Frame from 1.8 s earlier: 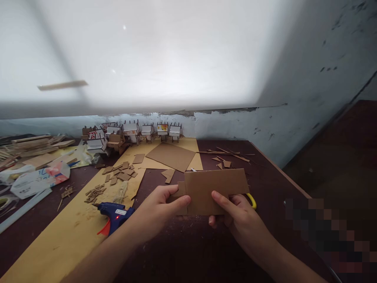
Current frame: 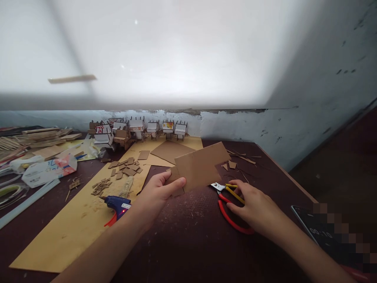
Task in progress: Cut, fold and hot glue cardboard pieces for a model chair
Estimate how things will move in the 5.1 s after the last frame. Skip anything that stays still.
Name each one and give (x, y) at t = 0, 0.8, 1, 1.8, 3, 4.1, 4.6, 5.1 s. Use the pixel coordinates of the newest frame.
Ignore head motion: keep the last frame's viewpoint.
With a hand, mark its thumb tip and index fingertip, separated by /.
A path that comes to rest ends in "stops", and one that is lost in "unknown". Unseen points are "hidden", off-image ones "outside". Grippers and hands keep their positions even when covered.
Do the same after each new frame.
scissors with red and yellow handles: (227, 197) (226, 188) (225, 191) (218, 206) stops
larger brown cardboard piece: (200, 167) (164, 140) (165, 140) (188, 153) (190, 154) stops
small brown cardboard piece: (173, 175) (145, 157) (146, 157) (161, 165) stops
left hand: (190, 176)/(191, 171) (164, 156)/(160, 154) (164, 155)/(161, 153) (177, 167)/(176, 173) (178, 166)/(178, 169) (178, 167)/(179, 170) (181, 169)/(179, 173) (180, 169)/(176, 178)
right hand: (233, 202)/(228, 188) (216, 192)/(228, 199) unknown

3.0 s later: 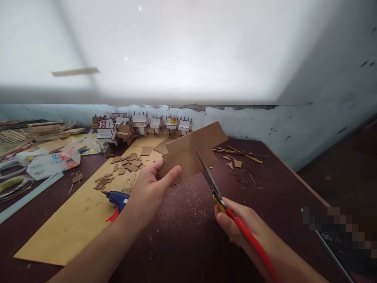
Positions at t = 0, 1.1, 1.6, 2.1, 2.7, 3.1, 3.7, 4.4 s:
left hand: (182, 164)/(182, 167) (183, 165)/(183, 167) (185, 166)/(183, 171) (185, 167)/(180, 176) (185, 166)/(173, 183) (185, 166)/(175, 183) (190, 169)/(184, 180) (190, 170)/(184, 181)

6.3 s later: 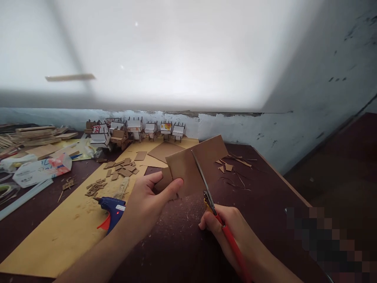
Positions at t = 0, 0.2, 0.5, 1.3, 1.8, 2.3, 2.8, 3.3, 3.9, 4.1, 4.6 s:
scissors with red and yellow handles: (213, 209) (213, 208) (214, 209) hidden hidden (282, 200) (213, 176) (227, 174) (222, 195) stops
larger brown cardboard piece: (193, 166) (193, 166) (194, 173) (187, 176) (191, 181) (196, 186) (193, 192) (193, 185) (197, 192) stops
small brown cardboard piece: (166, 178) (166, 177) (169, 180) (169, 179) (173, 182) (177, 186) (175, 188) (174, 184) (183, 196) hidden hidden
left hand: (185, 180)/(176, 193) (183, 180)/(173, 195) (186, 183)/(178, 198) (186, 181)/(182, 191) (189, 188)/(188, 190) (188, 196)/(193, 194) (186, 198)/(191, 189) (191, 194)/(193, 183) (198, 203)/(195, 198) (195, 203)/(191, 208) (194, 203)/(202, 182)

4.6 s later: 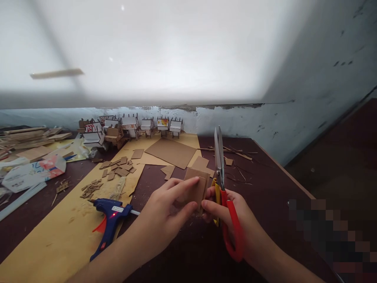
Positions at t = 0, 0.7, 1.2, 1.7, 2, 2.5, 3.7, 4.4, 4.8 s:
scissors with red and yellow handles: (223, 193) (227, 192) (228, 191) (228, 192) (228, 193) (235, 186) (205, 199) (205, 200) (221, 190)
larger brown cardboard piece: (196, 187) (198, 187) (198, 187) (198, 188) (199, 187) (199, 196) (195, 210) (195, 208) (199, 192)
small brown cardboard piece: hidden hidden hidden hidden hidden (194, 207) hidden hidden (207, 197)
left hand: (193, 202)/(201, 179) (196, 213)/(204, 187) (197, 215)/(204, 188) (199, 218)/(204, 188) (202, 212)/(206, 189) (200, 208)/(197, 182) (186, 211)/(197, 210) (186, 210)/(193, 206) (192, 189)/(185, 185)
right hand: (199, 204)/(206, 200) (202, 197)/(207, 199) (203, 198)/(207, 199) (204, 200)/(209, 202) (202, 201)/(209, 201) (209, 190)/(214, 190) (209, 215)/(213, 212) (206, 214)/(202, 208) (202, 203)/(200, 199)

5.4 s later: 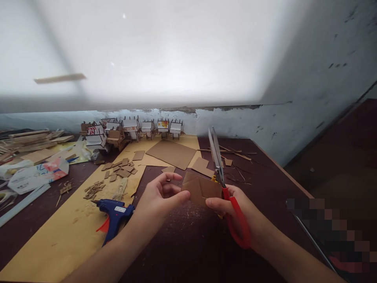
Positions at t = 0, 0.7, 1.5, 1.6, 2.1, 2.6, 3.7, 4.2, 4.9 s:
scissors with red and yellow handles: (224, 187) (224, 187) (209, 201) (208, 203) (207, 206) (208, 207) (206, 206) (208, 206) (211, 193)
larger brown cardboard piece: (199, 189) (194, 183) (164, 156) (165, 157) (172, 160) (176, 163) (174, 163) (180, 169) (176, 173)
small brown cardboard piece: (210, 191) (179, 188) (149, 167) (151, 167) (156, 169) (161, 171) (160, 171) (166, 178) (168, 178)
left hand: (192, 190)/(184, 182) (196, 191)/(192, 210) (165, 165)/(162, 179) (168, 166)/(165, 181) (171, 171)/(158, 195) (175, 174)/(161, 197) (175, 173)/(160, 194) (181, 181)/(166, 203) (182, 178)/(170, 201)
right hand: (204, 202)/(206, 197) (206, 187)/(211, 199) (198, 200)/(215, 219) (195, 205)/(216, 220) (194, 211)/(216, 226) (193, 210)/(219, 225) (189, 210)/(216, 222) (193, 210)/(213, 228) (199, 192)/(219, 211)

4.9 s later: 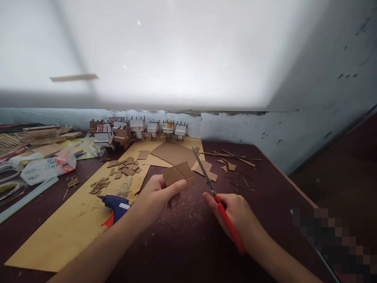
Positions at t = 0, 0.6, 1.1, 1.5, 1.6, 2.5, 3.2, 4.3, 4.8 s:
scissors with red and yellow handles: (214, 196) (219, 190) (224, 192) stops
larger brown cardboard piece: (181, 174) (189, 226) (187, 208) (197, 200) (195, 197) (201, 210) (196, 211) (193, 224) (193, 224)
small brown cardboard piece: (173, 178) (182, 212) (180, 192) (181, 190) (179, 187) (185, 198) (182, 199) (168, 181) (183, 199)
left hand: (187, 179)/(174, 201) (196, 207)/(174, 228) (192, 195)/(181, 201) (194, 187)/(180, 195) (193, 185)/(180, 193) (193, 199)/(182, 209) (185, 201)/(180, 212) (170, 188)/(161, 194) (179, 204)/(168, 208)
right hand: (202, 195)/(222, 215) (220, 189)/(226, 192) unknown

